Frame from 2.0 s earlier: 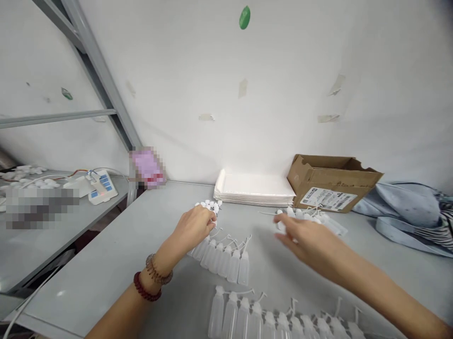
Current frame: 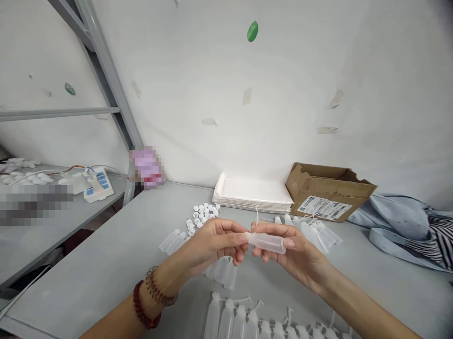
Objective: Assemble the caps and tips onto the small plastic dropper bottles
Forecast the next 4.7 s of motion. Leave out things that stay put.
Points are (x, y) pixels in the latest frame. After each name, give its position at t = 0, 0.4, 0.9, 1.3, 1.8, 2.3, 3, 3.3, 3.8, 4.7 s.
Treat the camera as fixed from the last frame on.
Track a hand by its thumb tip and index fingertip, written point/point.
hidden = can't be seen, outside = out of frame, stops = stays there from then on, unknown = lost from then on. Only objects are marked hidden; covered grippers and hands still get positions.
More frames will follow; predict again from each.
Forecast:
translucent dropper bottle: (268, 243) (261, 237) (255, 232) (258, 242) (263, 251) (265, 255) (267, 252) (263, 258) (265, 258) (269, 261)
white bottle cap: (247, 237) (242, 231) (240, 229) (246, 240) (251, 246) (253, 248) (256, 245) (256, 254) (255, 252) (261, 258)
left hand: (250, 237)/(252, 244) (245, 231)/(247, 238) (244, 229)/(243, 232) (251, 240)/(250, 243) (246, 246)/(260, 246) (254, 246)/(255, 252) (260, 252)/(254, 263) (255, 246)/(247, 268) (260, 253)/(256, 255) (256, 262)/(260, 265)
right hand: (281, 241)/(255, 233) (273, 233)/(259, 230) (272, 240)/(253, 228) (262, 246)/(247, 236) (256, 238)/(269, 257) (255, 240)/(265, 261) (260, 236)/(276, 257) (257, 244)/(274, 263) (256, 239)/(268, 260) (257, 242)/(278, 260)

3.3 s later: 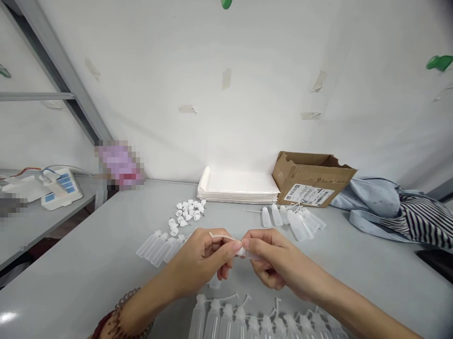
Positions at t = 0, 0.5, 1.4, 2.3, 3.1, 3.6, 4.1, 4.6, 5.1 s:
translucent dropper bottle: (250, 251) (249, 250) (255, 255) (301, 225) hidden hidden hidden hidden hidden
white bottle cap: (240, 250) (240, 247) (246, 253) (293, 227) hidden hidden hidden hidden hidden
left hand: (239, 242)/(231, 266) (244, 249)/(241, 251) (240, 258)/(245, 261) (258, 282)/(256, 269) (197, 203)/(199, 207) (199, 217)/(200, 217) (194, 220)/(194, 227) stops
right hand: (241, 239)/(259, 258) (240, 234)/(254, 254) (241, 237)/(264, 253) (283, 212)/(300, 231) unknown

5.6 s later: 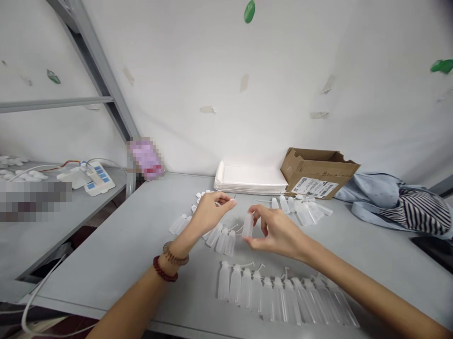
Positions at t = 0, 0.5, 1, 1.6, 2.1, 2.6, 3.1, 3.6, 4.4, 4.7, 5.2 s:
translucent dropper bottle: (248, 226) (257, 233) (261, 231) (268, 228) (269, 233) (277, 238) (273, 234) (273, 233) (280, 245) (276, 243) (317, 204)
white bottle cap: (233, 201) (252, 210) (259, 213) (263, 220) (262, 225) (270, 234) (267, 231) (268, 229) (273, 242) (271, 240) hidden
left hand: (235, 200)/(233, 204) (254, 204)/(256, 215) (261, 209)/(259, 222) (268, 217)/(267, 227) (267, 226)/(266, 231) (270, 235)/(279, 236) (270, 225)/(263, 231) (274, 229)/(269, 231) (276, 248)/(273, 249) (276, 240)/(267, 265) (260, 224)/(263, 206)
right hand: (246, 238)/(247, 217) (259, 243)/(256, 212) (269, 249)/(261, 213) (269, 236)/(260, 209) (267, 238)/(263, 228) (271, 221)/(280, 235) (267, 222)/(277, 237) (272, 219)/(276, 233) (277, 218)/(278, 238) (276, 226)/(276, 239) (315, 189)/(309, 198)

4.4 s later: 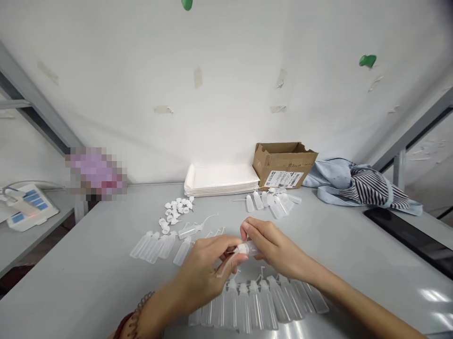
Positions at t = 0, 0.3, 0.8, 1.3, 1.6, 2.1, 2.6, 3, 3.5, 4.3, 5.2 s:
translucent dropper bottle: (251, 249) (248, 248) (286, 197) hidden hidden hidden hidden hidden hidden hidden hidden
translucent dropper bottle: (204, 259) (204, 259) (204, 259) (204, 259) (204, 259) (204, 253) (213, 247) (245, 216) (245, 223) (240, 247) (233, 238)
white bottle cap: hidden hidden hidden hidden hidden hidden hidden hidden hidden (233, 226) (223, 223)
left hand: (244, 255)/(243, 255) (244, 246)/(237, 276) (227, 231)/(228, 212) (170, 197)/(176, 198) (170, 204)/(176, 207) (168, 209)/(175, 212) (173, 222)/(179, 222) (180, 222)/(185, 227) (186, 218)/(191, 223) (231, 227)/(237, 222) (226, 221)/(219, 224)
right hand: (244, 222)/(247, 242) (244, 230)/(245, 244) (281, 183)/(277, 193) (262, 191)/(262, 193) (202, 262)/(202, 242) (199, 271)/(199, 247) (212, 261)/(205, 235) (247, 225)/(239, 205) (251, 233)/(240, 217) (244, 264)/(234, 229) (242, 250)/(231, 230)

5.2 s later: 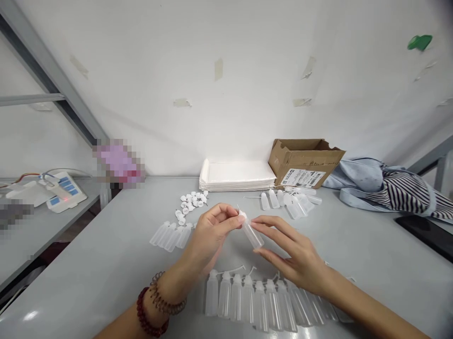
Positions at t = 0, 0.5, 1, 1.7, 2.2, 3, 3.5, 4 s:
translucent dropper bottle: (253, 234) (262, 231) (263, 242) (267, 239) (261, 237) (266, 240) (262, 241) (270, 239)
white bottle cap: (242, 218) (249, 222) (248, 236) (253, 236) (250, 234) (253, 238) (250, 238) (259, 237)
left hand: (245, 216)/(237, 218) (253, 225)/(249, 216) (255, 236)/(252, 237) (258, 240)/(261, 239) (248, 222)/(242, 246) (253, 239)/(254, 246) (254, 236)/(247, 253) (254, 243)/(255, 235)
right hand: (261, 247)/(251, 226) (267, 239)/(255, 223) (261, 247)/(249, 246) (266, 225)/(273, 253) (265, 231)/(255, 241) (264, 228)/(276, 252) (262, 238)/(259, 254) (270, 229)/(286, 249)

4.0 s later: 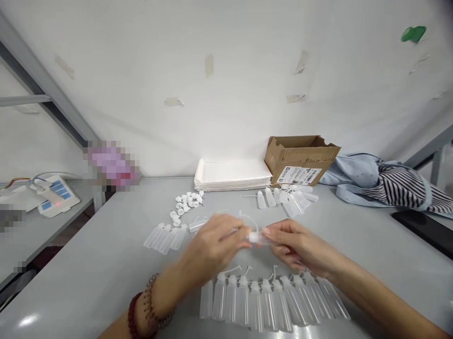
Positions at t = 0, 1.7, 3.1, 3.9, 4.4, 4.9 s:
translucent dropper bottle: hidden (206, 249) (232, 236) (237, 246) (239, 236) (238, 227)
white bottle cap: hidden hidden (217, 211) (233, 226) (229, 219) (227, 216)
left hand: (248, 243)/(248, 234) (174, 212)/(175, 216) (220, 208)/(216, 205) (235, 222)/(238, 229) (233, 215)/(237, 224) (231, 212)/(233, 217)
right hand: (263, 228)/(280, 249) (208, 260)/(200, 246) (239, 246)/(234, 230) (245, 260)/(242, 243) (249, 245)/(239, 233) (256, 243)/(236, 246)

